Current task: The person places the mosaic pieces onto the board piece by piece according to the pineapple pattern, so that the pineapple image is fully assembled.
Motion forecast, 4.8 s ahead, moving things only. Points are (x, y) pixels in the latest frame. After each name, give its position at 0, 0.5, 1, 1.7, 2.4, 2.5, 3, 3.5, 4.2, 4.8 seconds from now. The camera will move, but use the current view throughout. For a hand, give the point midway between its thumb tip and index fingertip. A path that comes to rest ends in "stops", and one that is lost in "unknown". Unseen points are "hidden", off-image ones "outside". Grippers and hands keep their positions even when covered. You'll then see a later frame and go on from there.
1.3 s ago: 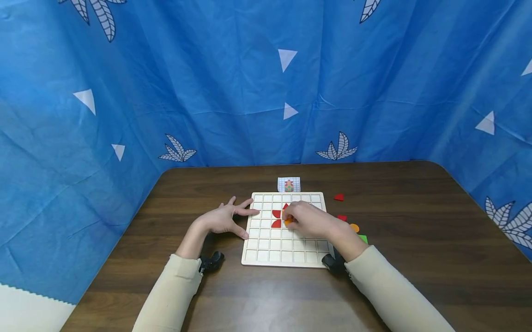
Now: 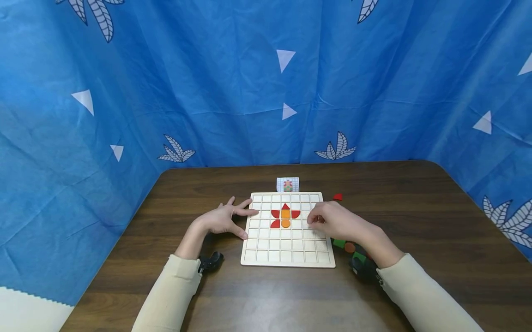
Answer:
red quarter-circle tile: (373, 256) (373, 256) (372, 256) (376, 254) (378, 246) (378, 247) (380, 248) (373, 239) (313, 215) (297, 222)
right hand: (310, 229) (344, 235) (369, 261) (373, 260) (376, 255) (376, 255) (378, 255) (370, 244) (310, 221) (294, 227)

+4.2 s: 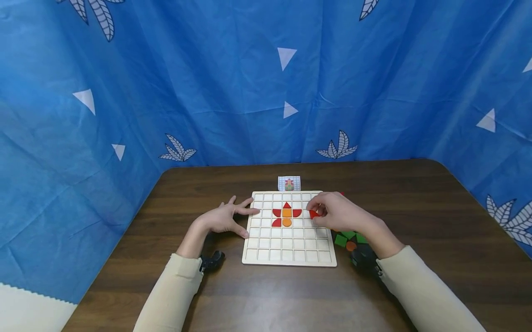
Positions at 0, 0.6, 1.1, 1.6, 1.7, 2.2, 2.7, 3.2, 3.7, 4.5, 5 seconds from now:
red quarter-circle tile: (314, 214) (298, 221) stops
orange circle tile: (355, 226) (355, 226) (355, 226) (355, 226) (355, 226) (355, 226) (355, 226) (355, 226) (354, 223) (317, 217) (285, 224)
right hand: (311, 220) (296, 226) (296, 227) (311, 219) (316, 217) (336, 209) (349, 216) (354, 229) (352, 227) (316, 222) (284, 229)

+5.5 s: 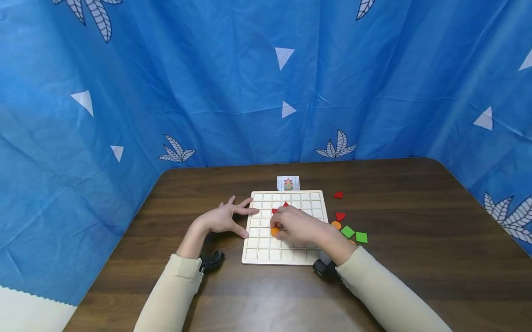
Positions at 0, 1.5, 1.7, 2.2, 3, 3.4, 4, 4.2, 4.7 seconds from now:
green square tile: (359, 257) (359, 257) (359, 257) (359, 257) (361, 260) (362, 262) (337, 243) (320, 235) (291, 231)
right hand: (274, 236) (335, 235) (347, 241) (360, 264) (360, 265) (362, 270) (338, 248) (320, 241) (291, 235)

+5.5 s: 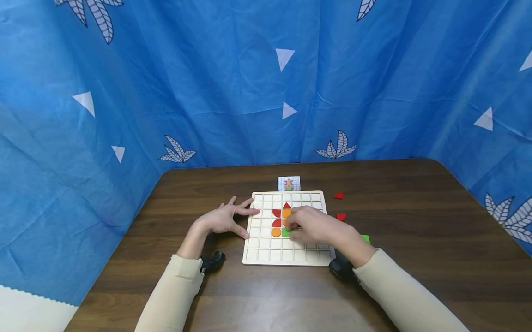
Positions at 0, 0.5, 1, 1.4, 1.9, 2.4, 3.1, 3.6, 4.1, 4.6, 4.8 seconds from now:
orange circle tile: hidden hidden (350, 245) (353, 250) (344, 242) (318, 229) (298, 230) stops
right hand: (290, 237) (323, 237) (348, 250) (350, 257) (343, 248) (318, 235) (298, 235) (298, 238) (310, 235) (331, 229) (340, 228)

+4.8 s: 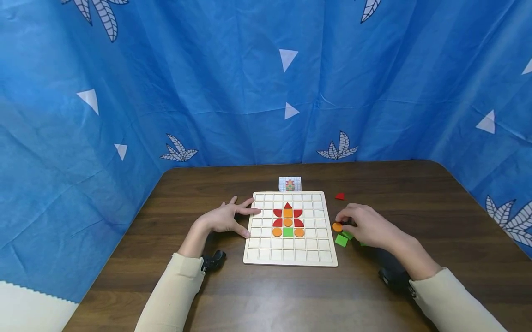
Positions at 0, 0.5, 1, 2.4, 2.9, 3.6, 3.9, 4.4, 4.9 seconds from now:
green square tile: (366, 238) (366, 238) (364, 239) (287, 235) (276, 242) stops
right hand: (341, 229) (354, 239) (365, 245) (287, 240) (276, 247) (302, 241) (325, 231) (337, 231) (337, 233)

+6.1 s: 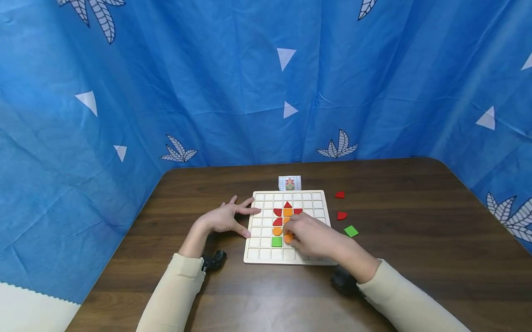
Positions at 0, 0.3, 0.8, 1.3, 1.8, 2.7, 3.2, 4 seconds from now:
green square tile: (351, 231) (351, 231) (351, 231) (351, 231) (351, 231) (333, 227) (304, 236) (299, 242)
right hand: (286, 243) (286, 245) (293, 244) (321, 238) (348, 237) (334, 231) (302, 240) (300, 247)

